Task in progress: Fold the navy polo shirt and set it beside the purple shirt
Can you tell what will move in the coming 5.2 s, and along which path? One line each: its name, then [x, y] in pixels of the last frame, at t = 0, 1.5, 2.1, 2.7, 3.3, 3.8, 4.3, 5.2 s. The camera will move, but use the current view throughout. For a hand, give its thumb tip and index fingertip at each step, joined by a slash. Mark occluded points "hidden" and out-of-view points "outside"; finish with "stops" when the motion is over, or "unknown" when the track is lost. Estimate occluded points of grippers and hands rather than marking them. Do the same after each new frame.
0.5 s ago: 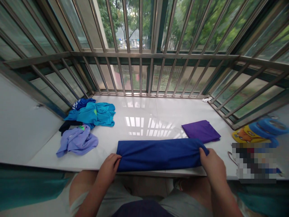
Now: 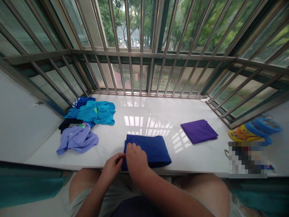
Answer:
navy polo shirt: [148, 151] [143, 154] [151, 143] [148, 155] [190, 129] [202, 124] [204, 129] [210, 119]
left hand: [124, 158]/[127, 156] [139, 163]/[138, 149] [131, 159]/[141, 153] [123, 149]/[125, 148] stops
right hand: [133, 151]/[131, 150] [147, 150]/[149, 139] [151, 143]/[148, 134] [144, 168]/[141, 170] [206, 118]/[200, 117] [220, 118]/[212, 115] [217, 124]/[229, 126] [197, 122]/[198, 118]

